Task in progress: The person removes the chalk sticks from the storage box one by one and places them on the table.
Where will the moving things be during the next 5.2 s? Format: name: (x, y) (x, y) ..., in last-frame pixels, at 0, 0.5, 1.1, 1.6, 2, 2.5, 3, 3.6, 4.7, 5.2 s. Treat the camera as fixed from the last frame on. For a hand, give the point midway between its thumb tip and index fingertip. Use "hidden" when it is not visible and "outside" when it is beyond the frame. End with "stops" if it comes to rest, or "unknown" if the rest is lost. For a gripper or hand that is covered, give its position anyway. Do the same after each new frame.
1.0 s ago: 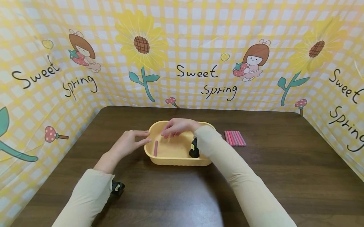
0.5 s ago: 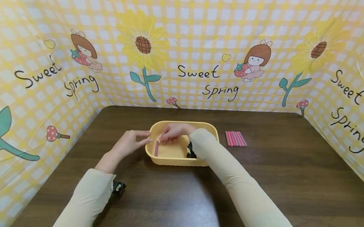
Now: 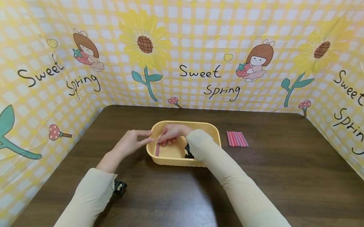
pink chalk stick: (158, 149) (158, 149) (162, 150) (165, 148) (167, 146) (171, 140) (179, 134) (191, 131) (216, 130) (234, 131)
right hand: (154, 143) (154, 144) (156, 144) (156, 145) (156, 140) (161, 132) (171, 127) (183, 123) (208, 123) (226, 124)

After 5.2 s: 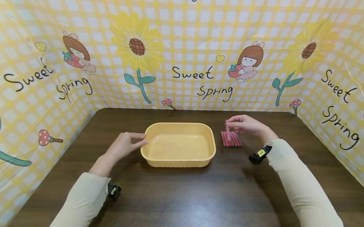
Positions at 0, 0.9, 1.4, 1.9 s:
pink chalk stick: (228, 131) (244, 135) (242, 138) hidden
right hand: (220, 124) (235, 129) (233, 132) unknown

